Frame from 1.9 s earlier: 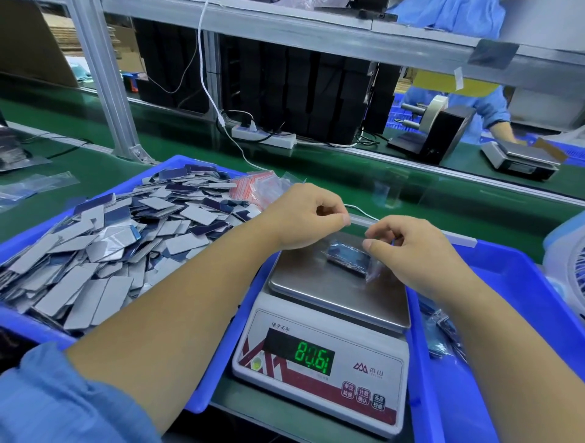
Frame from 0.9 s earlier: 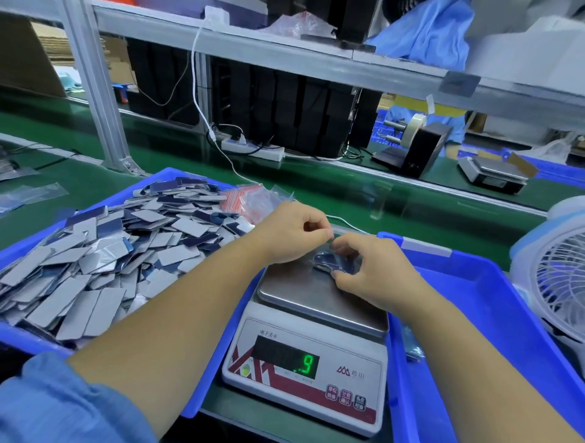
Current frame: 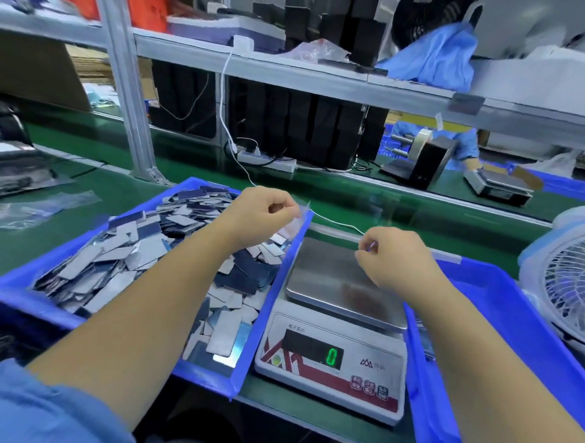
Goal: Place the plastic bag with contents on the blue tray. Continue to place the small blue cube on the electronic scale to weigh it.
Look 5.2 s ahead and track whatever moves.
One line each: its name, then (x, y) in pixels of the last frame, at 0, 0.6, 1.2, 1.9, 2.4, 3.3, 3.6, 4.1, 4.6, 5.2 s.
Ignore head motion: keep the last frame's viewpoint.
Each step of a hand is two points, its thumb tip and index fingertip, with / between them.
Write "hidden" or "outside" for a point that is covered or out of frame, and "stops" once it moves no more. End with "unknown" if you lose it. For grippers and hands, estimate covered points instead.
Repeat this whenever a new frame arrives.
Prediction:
bunch of small blue and white plates: hidden hidden hidden (248, 256) (264, 227) (351, 269) stops
left hand: (294, 208)/(297, 221) (250, 181)/(262, 200) (241, 174)/(254, 194) (230, 165)/(245, 186) (229, 166)/(243, 186) (278, 245)/(289, 246) (277, 268)/(274, 265) (276, 276)/(269, 269) (283, 268)/(272, 269) (282, 259)/(257, 266)
right hand: (362, 250)/(363, 256) (216, 274)/(261, 264) (215, 242)/(232, 251) (223, 240)/(224, 233) (258, 223)/(271, 225) (359, 267)/(359, 267) (359, 258)/(360, 250) (353, 258)/(355, 260) stops

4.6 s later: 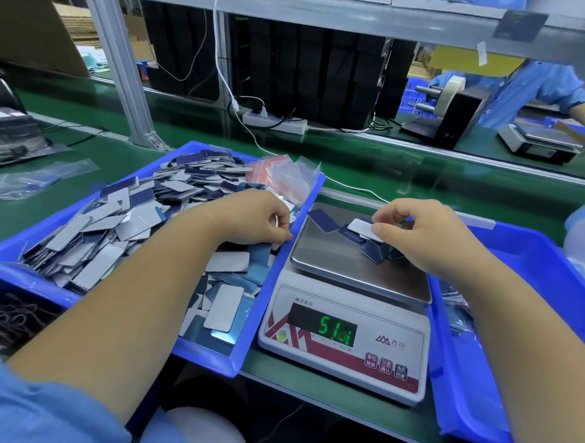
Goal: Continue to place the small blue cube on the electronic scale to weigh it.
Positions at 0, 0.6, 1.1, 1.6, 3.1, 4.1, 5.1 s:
left hand: (291, 236)/(278, 237) (290, 226)/(261, 234) (239, 263)/(243, 244) (240, 259)/(239, 237) (320, 183)/(320, 180) (315, 193)/(330, 190) (316, 191)/(313, 196)
right hand: (373, 225)/(374, 227) (372, 227)/(374, 230) (371, 227)/(371, 230) (371, 227)/(372, 230) (378, 220)/(379, 226) (394, 220)/(392, 227) (391, 219)/(391, 224)

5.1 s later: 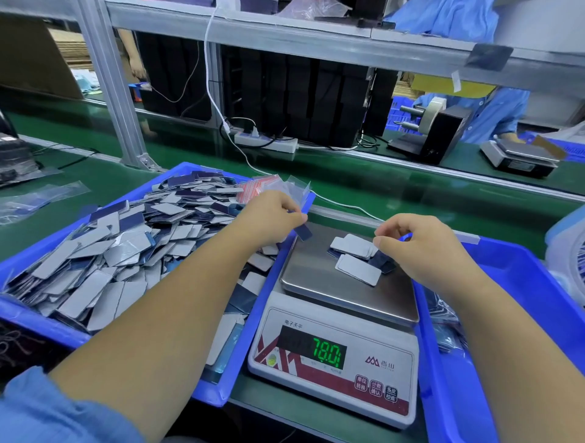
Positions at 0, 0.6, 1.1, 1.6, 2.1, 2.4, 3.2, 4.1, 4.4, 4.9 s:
bunch of small blue and white plates: (359, 258) (359, 258) (358, 257) (357, 255) (363, 250) (366, 244) (360, 243) (378, 237) (380, 236) (357, 237)
left hand: (305, 211)/(302, 216) (357, 245)/(346, 243) (361, 276)/(354, 237) (363, 272)/(363, 225) (362, 269)/(377, 230) (357, 259)/(381, 223) (343, 228)/(360, 219) (332, 238)/(350, 227) (339, 248)/(356, 234) (332, 238)/(350, 214)
right hand: (378, 238)/(378, 243) (378, 236)/(379, 242) (353, 262)/(382, 253) (352, 265)/(368, 254) (354, 266)/(357, 246) (356, 255)/(352, 238) (356, 254)/(363, 246) (370, 250)/(376, 247) (370, 250)/(368, 247) (356, 256)/(358, 242)

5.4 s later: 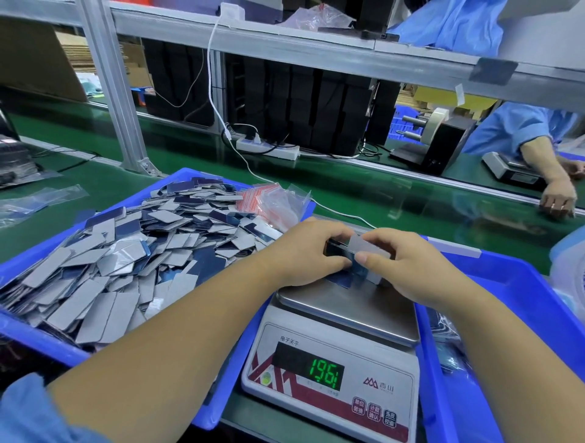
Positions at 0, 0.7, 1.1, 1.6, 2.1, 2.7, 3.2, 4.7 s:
left hand: (349, 257)/(360, 242) (349, 258)/(343, 258) (348, 263)/(355, 246) (348, 255)/(357, 246) (347, 254)/(358, 244) (331, 255)/(357, 238) (331, 279)/(328, 266) (345, 208)/(367, 209)
right hand: (354, 254)/(354, 252) (370, 253)/(351, 237) (365, 255)/(366, 231) (375, 237)/(371, 241) (381, 257)/(380, 254) (362, 269)/(360, 255) (372, 263)/(377, 258) (350, 267)/(352, 255)

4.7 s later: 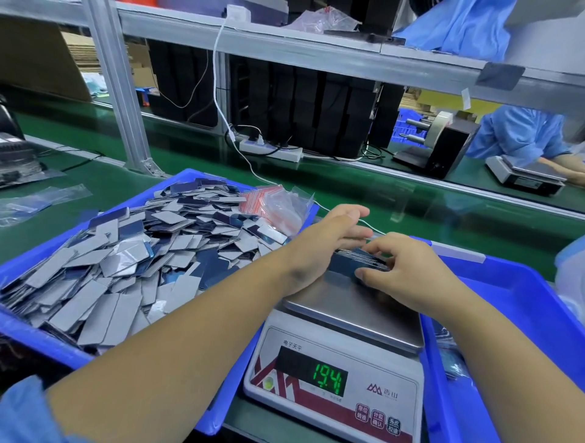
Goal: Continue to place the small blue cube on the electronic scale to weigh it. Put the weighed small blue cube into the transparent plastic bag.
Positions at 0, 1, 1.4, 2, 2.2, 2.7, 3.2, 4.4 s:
bunch of small blue and white plates: (356, 263) (362, 260) (357, 270) (356, 270) (356, 270) (356, 269) (375, 238) (364, 267)
clear zip bag with red seal: hidden hidden (286, 203) (285, 202) (285, 202) (268, 196) (332, 209) (312, 207)
left hand: (350, 212)/(372, 213) (349, 209)/(359, 195) (307, 213)/(288, 204) (278, 200)/(272, 198) (280, 197)/(272, 190) (257, 185)/(255, 186) (321, 209)/(318, 209) (339, 210)/(314, 228)
right hand: (354, 271)/(356, 259) (362, 265)/(351, 256) (353, 275)/(344, 266) (353, 275)/(343, 266) (352, 274)/(343, 266) (351, 275)/(342, 266) (370, 244)/(364, 235) (360, 272)/(351, 262)

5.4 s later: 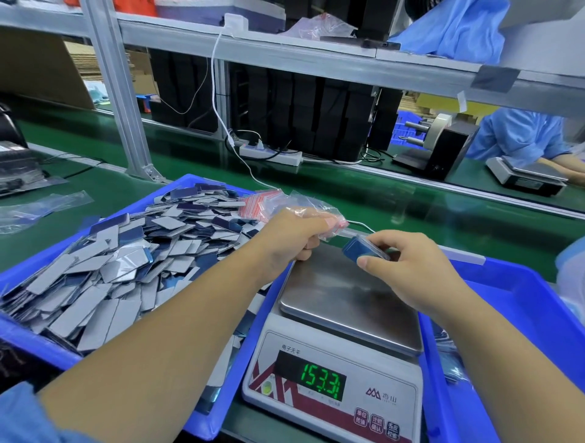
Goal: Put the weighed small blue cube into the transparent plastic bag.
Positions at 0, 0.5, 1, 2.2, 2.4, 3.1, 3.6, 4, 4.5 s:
bunch of small blue and white plates: (364, 251) (369, 233) (372, 231) (354, 230) (357, 227) (330, 224) (350, 232) (345, 255) (345, 257)
clear zip bag with red seal: (313, 212) (317, 214) (328, 219) (331, 202) (334, 202) (336, 215) (352, 228) (347, 251) (347, 253)
left hand: (333, 224)/(343, 232) (337, 212)/(348, 222) (348, 224)/(352, 231) (350, 225)/(353, 223) (354, 228)/(358, 225) (359, 246)/(364, 233) (361, 245)/(373, 223) (357, 263)/(366, 251) (352, 251)/(359, 241)
right hand: (358, 258)/(357, 257) (360, 242)/(359, 229) (363, 237)/(361, 224) (360, 244)/(365, 232) (367, 241)/(370, 235) (359, 235)/(358, 232) (371, 227)/(369, 229) (355, 248)/(352, 242) (363, 243)/(368, 246)

